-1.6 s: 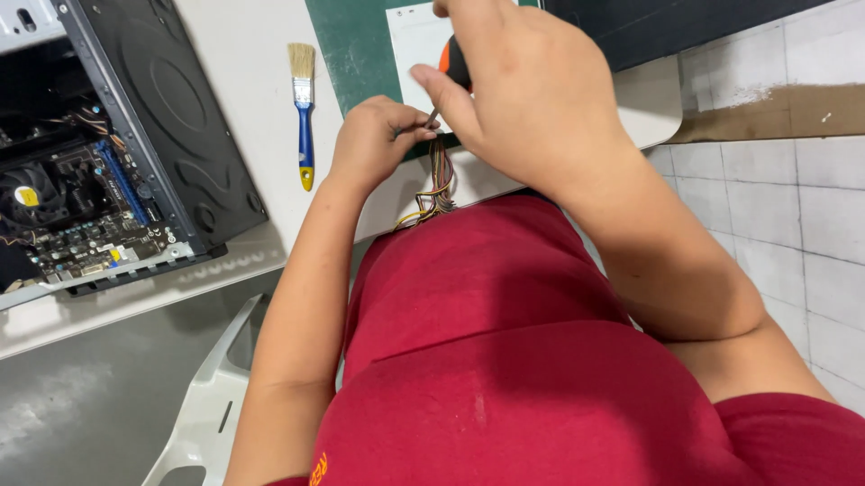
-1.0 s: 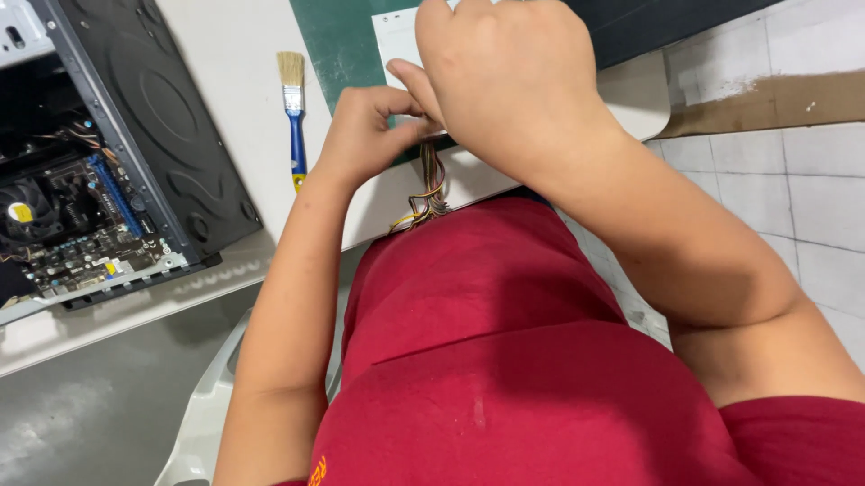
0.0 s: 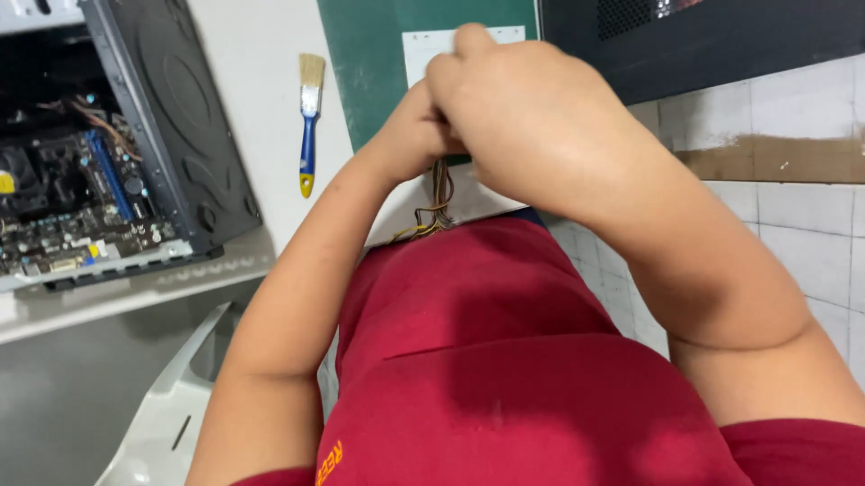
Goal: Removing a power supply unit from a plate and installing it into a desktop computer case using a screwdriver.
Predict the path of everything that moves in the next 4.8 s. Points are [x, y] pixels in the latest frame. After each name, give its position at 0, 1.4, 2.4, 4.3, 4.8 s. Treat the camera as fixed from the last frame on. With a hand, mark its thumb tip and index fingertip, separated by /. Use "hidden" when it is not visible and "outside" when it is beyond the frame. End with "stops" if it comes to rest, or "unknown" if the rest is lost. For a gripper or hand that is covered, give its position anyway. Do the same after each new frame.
left hand: [462, 113]/[458, 55] [478, 122]/[461, 124] [427, 119]/[453, 139] [486, 98]/[462, 100] [488, 95]/[461, 98]
right hand: [504, 121]/[472, 107] [449, 103]/[511, 89] [475, 119]/[478, 118] unknown

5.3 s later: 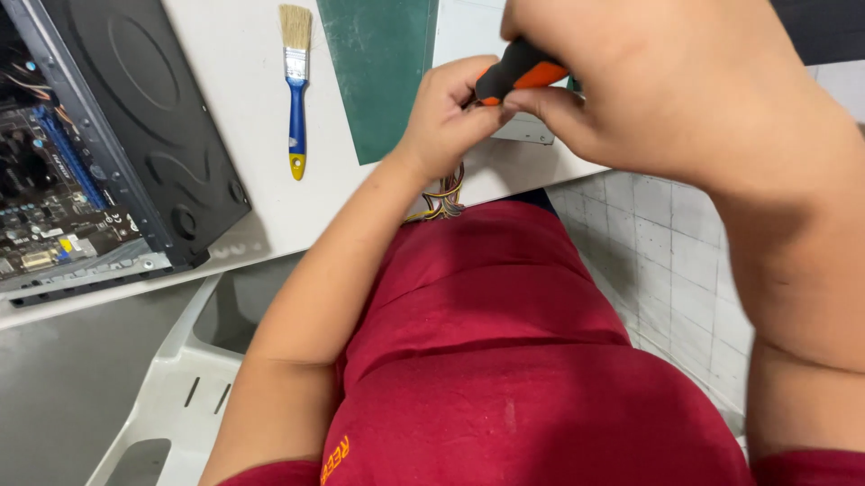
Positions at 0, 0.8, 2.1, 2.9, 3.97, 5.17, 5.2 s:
orange and black screwdriver: [497, 88] [529, 127] [595, 113] [638, 105] [633, 92] [591, 70] [602, 67]
grey power supply unit with wires: [487, 47] [479, 60] [464, 51] [477, 46] [470, 41] [414, 53] [415, 51]
left hand: [503, 107]/[484, 105] [569, 116]/[573, 97] [530, 116]/[534, 98] [541, 117]/[546, 84] [538, 117]/[545, 85] [451, 118]/[443, 98] [452, 119]/[443, 99]
right hand: [529, 71]/[572, 59] [555, 144]/[568, 76] [620, 117]/[611, 81] [643, 100]/[652, 131] [649, 91]/[661, 128] [630, 60]/[621, 33] [640, 73]/[628, 41]

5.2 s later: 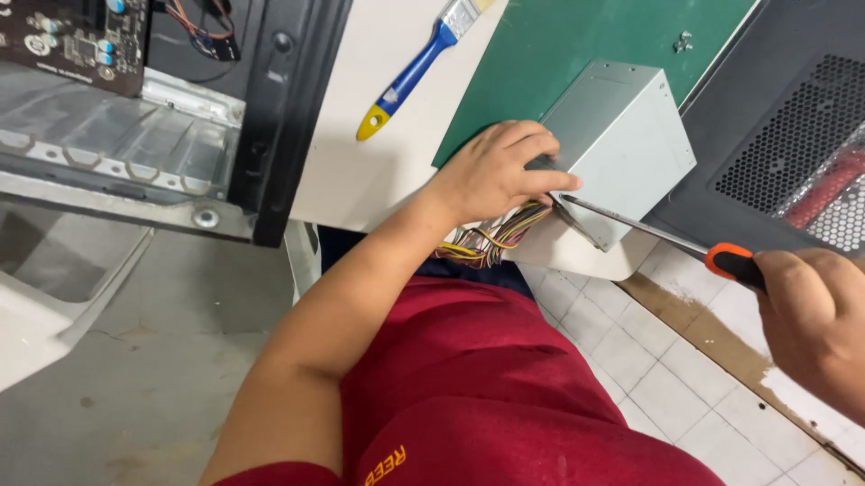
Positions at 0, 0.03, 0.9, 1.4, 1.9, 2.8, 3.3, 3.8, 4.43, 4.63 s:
orange and black screwdriver: [724, 261] [725, 260] [711, 257] [709, 262] [699, 270] [715, 263] [696, 279] [697, 277] [710, 251] [711, 270]
grey power supply unit with wires: [616, 146] [617, 145] [616, 151] [622, 149] [616, 149] [624, 155] [619, 154] [632, 146] [642, 168] [645, 173]
left hand: [555, 197]/[574, 182] [555, 197]/[573, 183] [554, 195]/[571, 184] [554, 198]/[571, 183] [553, 200]/[572, 183] [555, 200]/[575, 186] [549, 197]/[573, 186] [614, 216]/[605, 217] [597, 203]/[592, 219] [590, 202]/[587, 223]
right hand: [771, 283]/[772, 258] [759, 290]/[763, 261] [741, 287]/[767, 272] [729, 274]/[730, 288] [715, 266]/[716, 301] [722, 284]/[738, 264] [663, 289]/[746, 306] [715, 269]/[687, 291] [778, 304]/[781, 253] [754, 312]/[791, 274]

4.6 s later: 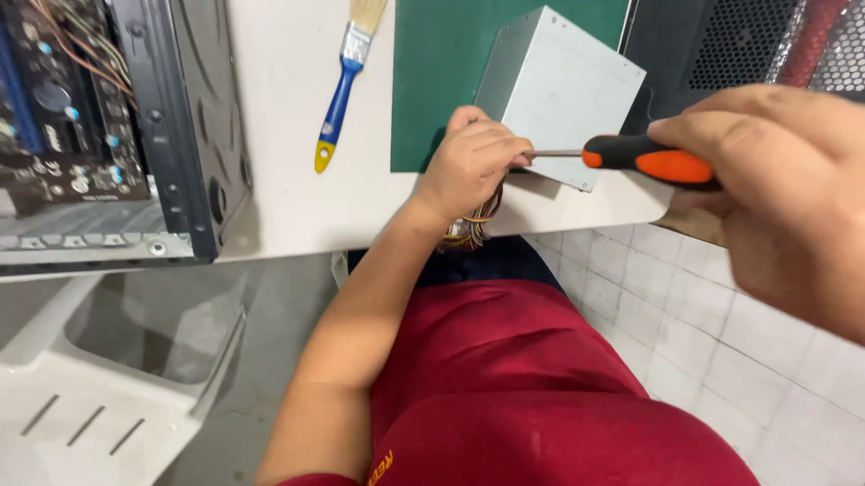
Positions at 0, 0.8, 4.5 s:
orange and black screwdriver: [601, 153] [643, 166] hidden
grey power supply unit with wires: [561, 97] [565, 149] [565, 149]
left hand: [519, 144]/[527, 164] [564, 149]/[577, 141] [583, 133]/[550, 155]
right hand: [662, 176]/[669, 124] [758, 165]/[685, 148] unknown

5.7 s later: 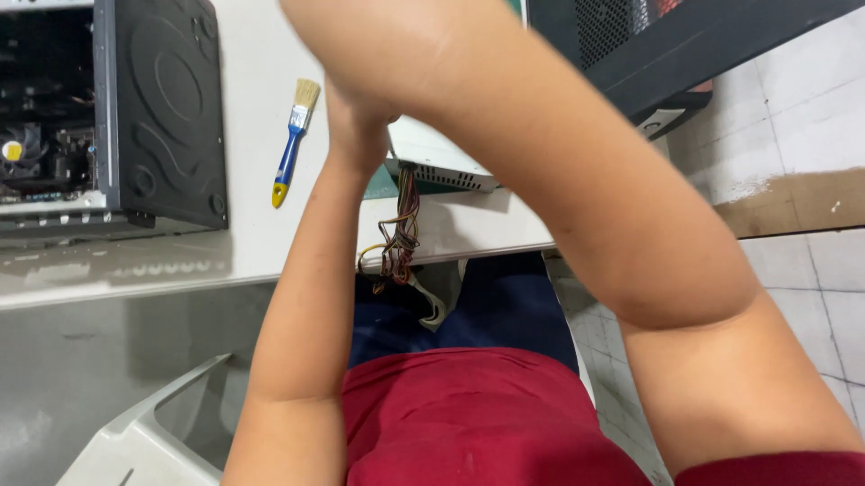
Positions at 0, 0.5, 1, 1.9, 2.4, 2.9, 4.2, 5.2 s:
orange and black screwdriver: hidden hidden outside [415, 61] stops
grey power supply unit with wires: [439, 151] [439, 151] [439, 151] [464, 138] [471, 139] [461, 136] outside outside
left hand: [393, 83]/[366, 93] [425, 87]/[410, 86] [407, 179]/[404, 193] [420, 240]/[412, 259] [410, 204]/[377, 181] [393, 176]/[396, 150] outside outside

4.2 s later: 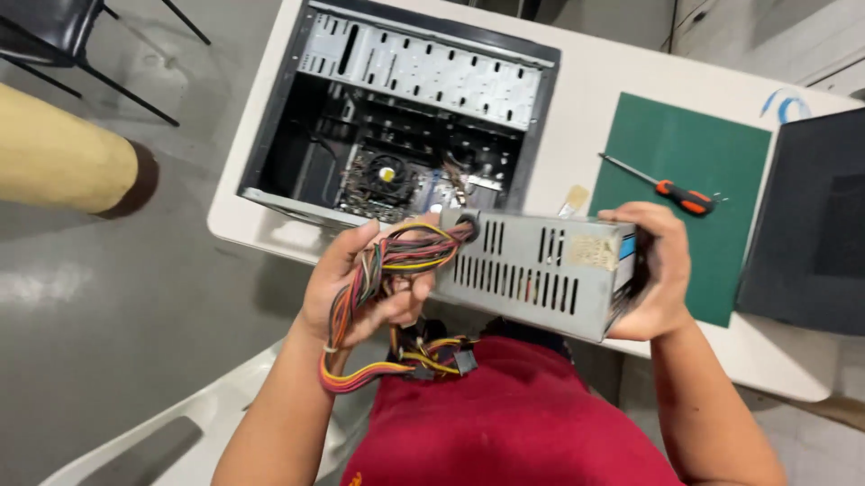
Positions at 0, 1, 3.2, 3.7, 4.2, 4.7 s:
grey power supply unit with wires: [535, 274] [406, 188] [389, 203] [398, 191] [408, 191] [380, 178]
left hand: [372, 232]/[439, 224] [331, 6]/outside unknown
right hand: [576, 323]/[625, 222] [420, 240]/[480, 186] [385, 252]/[465, 222] [404, 237]/[472, 206] [467, 205]/[459, 183] [435, 176]/[426, 170]

